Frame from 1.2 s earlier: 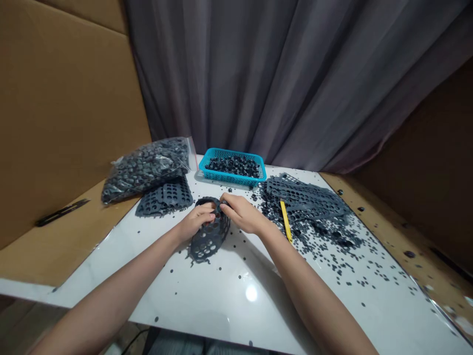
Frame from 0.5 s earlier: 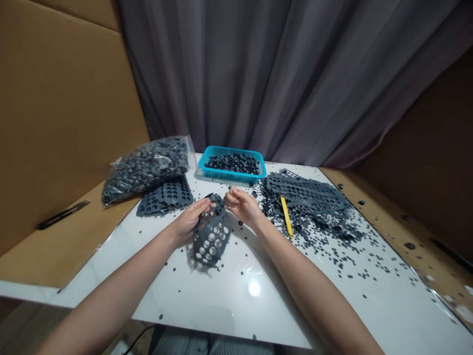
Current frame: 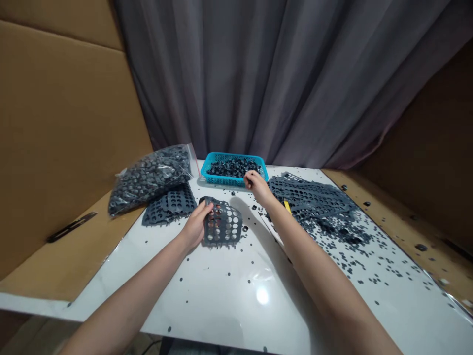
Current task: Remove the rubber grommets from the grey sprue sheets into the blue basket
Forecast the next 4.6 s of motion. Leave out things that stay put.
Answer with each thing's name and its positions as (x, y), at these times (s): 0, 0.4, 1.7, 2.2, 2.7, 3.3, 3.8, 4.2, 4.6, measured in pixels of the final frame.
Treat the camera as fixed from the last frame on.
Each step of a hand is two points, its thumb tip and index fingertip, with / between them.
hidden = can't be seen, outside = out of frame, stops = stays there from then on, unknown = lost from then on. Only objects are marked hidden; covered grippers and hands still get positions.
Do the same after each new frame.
grey perforated rubber sprue sheet: (221, 223) (221, 216) (202, 232) (203, 233) (208, 237) (211, 231) (212, 239) (211, 240) (215, 235)
left hand: (215, 204)/(214, 205) (217, 212)/(217, 208) (210, 203)/(209, 213) (212, 211)/(207, 220) (219, 211)/(218, 218) (216, 209)/(214, 217) (219, 218)/(220, 224) (219, 214)/(214, 225) (217, 212)/(220, 218)
right hand: (245, 175)/(246, 178) (233, 165)/(233, 161) (223, 203)/(231, 214) (212, 212)/(219, 218) (218, 207)/(225, 215) (224, 197)/(229, 207) (215, 212)/(218, 214) (216, 212)/(219, 219) (228, 195)/(233, 206)

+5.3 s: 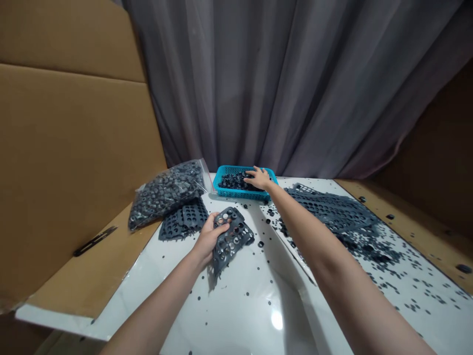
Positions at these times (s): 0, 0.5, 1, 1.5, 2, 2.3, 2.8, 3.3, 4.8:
grey perforated rubber sprue sheet: (231, 239) (228, 245) (226, 248) (225, 244) (230, 245) (229, 253) (225, 245) (223, 241) hidden
left hand: (231, 224)/(225, 217) (234, 231)/(233, 229) (231, 223)/(234, 227) (221, 216)/(223, 224) (231, 222)/(229, 223) (235, 228)/(233, 231) (223, 217)/(222, 221) (224, 219)/(221, 221) unknown
right hand: (244, 178)/(245, 175) (233, 233)/(242, 230) (230, 222)/(238, 228) (251, 185)/(254, 196) (236, 203)/(240, 205) (234, 239)/(244, 234) (226, 219)/(234, 226) (250, 174)/(252, 178) (243, 195)/(246, 205)

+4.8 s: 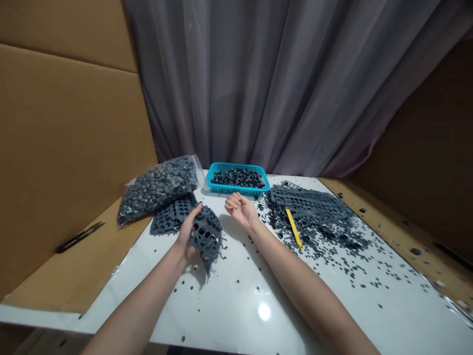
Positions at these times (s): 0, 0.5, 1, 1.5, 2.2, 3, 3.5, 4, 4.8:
right hand: (236, 189)/(239, 200) (245, 180)/(246, 179) (223, 215)/(228, 212) (219, 223)/(226, 228) (248, 181)/(253, 179) (225, 221)/(234, 223) (225, 215)/(231, 221) (267, 175)/(266, 182) (222, 218)/(233, 222)

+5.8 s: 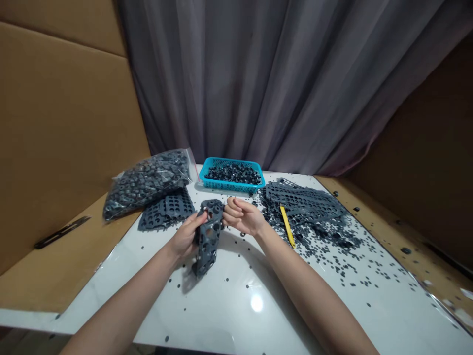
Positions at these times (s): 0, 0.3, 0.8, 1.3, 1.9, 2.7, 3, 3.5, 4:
grey perforated rubber sprue sheet: (208, 237) (213, 235) (215, 236) (214, 251) (212, 246) (211, 245) (212, 246) (214, 238) (211, 234)
left hand: (209, 213)/(207, 220) (210, 213)/(206, 220) (212, 210)/(212, 205) (217, 230)/(214, 230) (208, 211)/(212, 218) (212, 214)/(209, 226) (217, 216)/(216, 229) (215, 216)/(213, 230) (209, 209)/(200, 214)
right hand: (235, 199)/(242, 210) (240, 172)/(246, 178) (240, 173)/(240, 171) (211, 223)/(224, 221) (220, 200)/(228, 213) (213, 217)/(222, 222) (215, 213)/(224, 222) (248, 177)/(247, 187) (236, 175)/(239, 169)

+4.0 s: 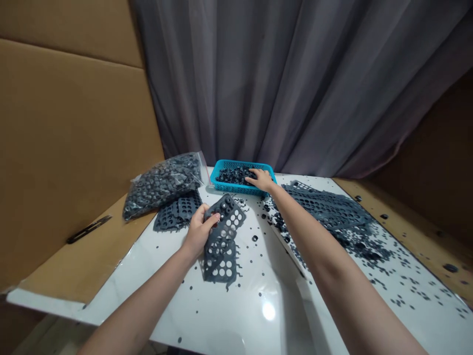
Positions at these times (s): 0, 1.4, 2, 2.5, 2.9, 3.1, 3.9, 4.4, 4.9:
grey perforated rubber sprue sheet: (222, 239) (216, 253) (222, 244) (221, 253) (218, 256) (219, 256) (225, 243) (222, 240) (220, 245)
left hand: (220, 213)/(211, 218) (224, 216)/(223, 228) (216, 211)/(218, 222) (224, 219)/(221, 236) (234, 231)/(230, 239) (232, 228)/(234, 236) (226, 218)/(222, 211) (225, 218)/(226, 208) (221, 214)/(221, 214)
right hand: (247, 178)/(249, 172) (221, 225)/(233, 234) (246, 203)/(249, 216) (225, 229)/(235, 228) (227, 229)/(237, 234) (230, 226)/(238, 232) (248, 178)/(248, 174) (254, 177)/(252, 176) (227, 218)/(234, 216)

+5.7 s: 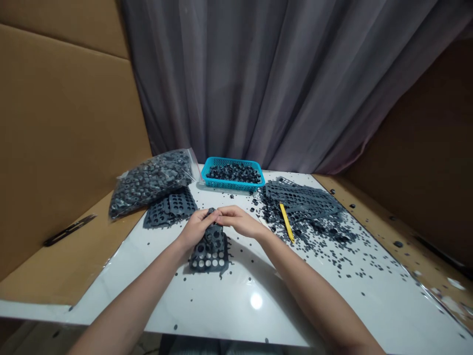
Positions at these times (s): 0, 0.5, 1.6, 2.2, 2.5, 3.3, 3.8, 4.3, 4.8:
left hand: (220, 214)/(215, 223) (205, 202)/(200, 215) (211, 208)/(208, 224) (225, 221)/(218, 230) (220, 216)/(219, 228) (204, 211)/(195, 228) (211, 206)/(211, 216) (218, 214)/(216, 227) (213, 209)/(212, 220)
right hand: (215, 220)/(229, 224) (235, 196)/(240, 208) (234, 198)/(237, 208) (221, 217)/(227, 224) (224, 216)/(230, 224) (228, 214)/(233, 223) (218, 213)/(221, 216) (217, 220)/(226, 227) (219, 214)/(222, 220)

